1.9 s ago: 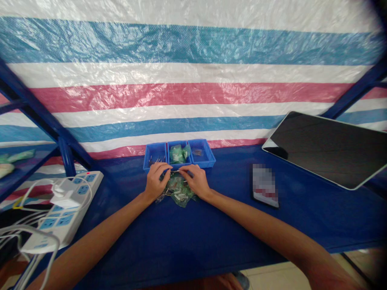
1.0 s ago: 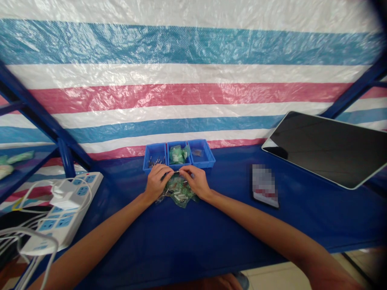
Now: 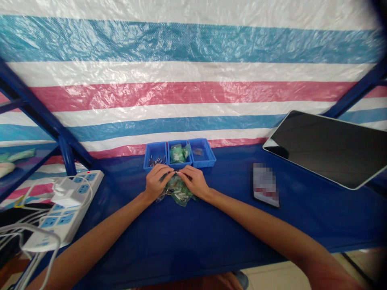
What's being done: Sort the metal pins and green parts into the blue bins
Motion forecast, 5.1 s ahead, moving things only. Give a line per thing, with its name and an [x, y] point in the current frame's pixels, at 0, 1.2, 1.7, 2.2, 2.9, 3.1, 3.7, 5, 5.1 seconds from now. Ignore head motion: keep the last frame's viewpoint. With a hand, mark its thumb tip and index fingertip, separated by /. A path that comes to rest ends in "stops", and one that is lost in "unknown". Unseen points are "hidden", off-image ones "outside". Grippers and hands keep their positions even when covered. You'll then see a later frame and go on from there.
thin metal pin: [176, 171] [176, 171] [175, 171] [175, 172] [157, 161] [158, 161] hidden hidden hidden
left hand: [173, 174]/[173, 172] [171, 172]/[170, 167] [173, 174]/[172, 168] [171, 174]/[171, 176] [158, 162]/[158, 154] [159, 163]/[159, 156] [161, 167]/[165, 166] [174, 175]/[174, 174] [173, 175]/[174, 174]
right hand: [180, 174]/[177, 176] [182, 174]/[178, 170] [182, 172]/[180, 173] [181, 174]/[178, 174] [181, 173]/[177, 174] [181, 173]/[177, 174] [173, 191]/[174, 184] [181, 174]/[178, 172] [179, 176]/[177, 173]

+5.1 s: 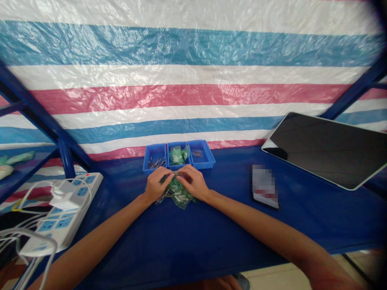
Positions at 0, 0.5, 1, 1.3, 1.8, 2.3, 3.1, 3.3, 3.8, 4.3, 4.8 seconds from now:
small clear plastic bag: [175, 175] [176, 176] [177, 176] [176, 174] [175, 174] [175, 171] [176, 171] [185, 160] [193, 159] [199, 156] [199, 156]
left hand: [173, 177]/[174, 176] [174, 178]/[175, 177] [174, 179]/[175, 177] [173, 178]/[176, 176] [173, 177]/[174, 175] [170, 174]/[170, 169] [171, 175]/[172, 170] [169, 173]/[171, 168] [169, 174]/[172, 170] [170, 174]/[173, 172] [170, 175]/[173, 174]
right hand: [179, 178]/[177, 175] [179, 180]/[178, 180] [179, 179]/[178, 179] [179, 178]/[177, 178] [180, 177]/[177, 178] [182, 175]/[179, 167] [182, 176]/[180, 175] [189, 163]/[187, 164] [187, 162]/[186, 160] [186, 179]/[190, 179] [187, 180]/[189, 180]

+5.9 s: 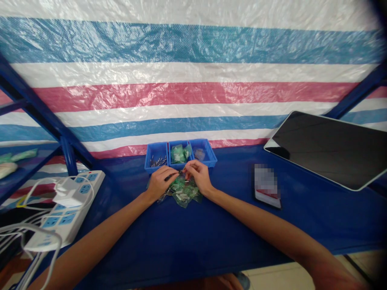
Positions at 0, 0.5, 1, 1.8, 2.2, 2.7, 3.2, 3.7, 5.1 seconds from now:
right hand: [186, 166]/[187, 168] [187, 168]/[187, 170] [184, 171]/[183, 170] [183, 171]/[183, 179] [183, 172]/[180, 169] [183, 171]/[183, 178] [182, 174]/[181, 174] [182, 173]/[181, 177] [181, 174]/[179, 177]

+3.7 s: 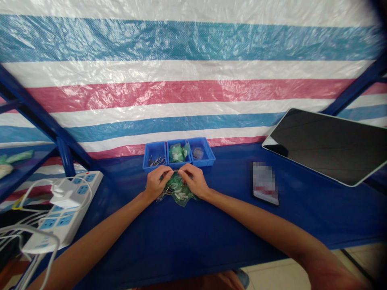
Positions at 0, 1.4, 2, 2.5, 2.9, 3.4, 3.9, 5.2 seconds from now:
thin metal pin: [175, 171] [175, 171] [160, 159] [157, 161] [158, 162] hidden hidden hidden
left hand: [172, 174]/[172, 173] [171, 174]/[172, 172] [159, 164]/[159, 159] [159, 164]/[158, 158] [160, 164]/[160, 159] [161, 165]/[162, 161] [162, 165]/[163, 163] [170, 171]/[173, 170]
right hand: [181, 172]/[180, 177] [179, 174]/[178, 176] [179, 174]/[178, 178] [174, 181]/[170, 176] [172, 186]/[168, 182] [174, 183]/[169, 179] [175, 182]/[169, 176] [180, 171]/[181, 174]

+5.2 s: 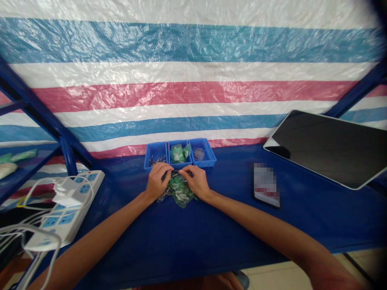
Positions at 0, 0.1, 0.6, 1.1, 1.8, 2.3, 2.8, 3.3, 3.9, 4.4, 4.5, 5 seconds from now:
left hand: [171, 171]/[174, 171] [171, 172]/[174, 171] [176, 176]/[178, 173] [173, 173]/[174, 173] [174, 174]/[175, 172] [172, 173]/[173, 173] [172, 174]/[173, 174] [172, 174]/[173, 175] [173, 175]/[175, 174] [170, 172]/[173, 169] [169, 172]/[173, 167] [166, 170]/[171, 162]

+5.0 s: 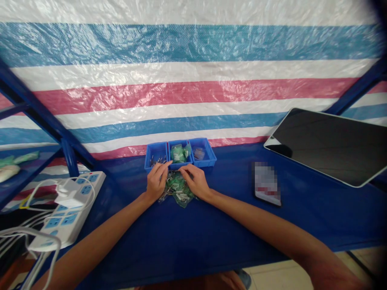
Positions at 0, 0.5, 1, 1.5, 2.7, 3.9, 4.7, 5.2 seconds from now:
thin metal pin: [176, 170] [175, 171] [175, 171] [177, 170] [177, 171] [162, 161] hidden hidden
left hand: [167, 170]/[171, 162] [171, 172]/[172, 166] [173, 174]/[173, 168] [171, 171]/[172, 172] [169, 173]/[171, 171] [161, 164]/[163, 161] [167, 170]/[171, 173] [167, 171]/[171, 173]
right hand: [183, 171]/[179, 173] [181, 174]/[177, 171] [181, 173]/[179, 174] [183, 171]/[180, 169] [182, 172]/[182, 179] [182, 173]/[182, 179] [177, 182]/[173, 180] [177, 179]/[175, 181]

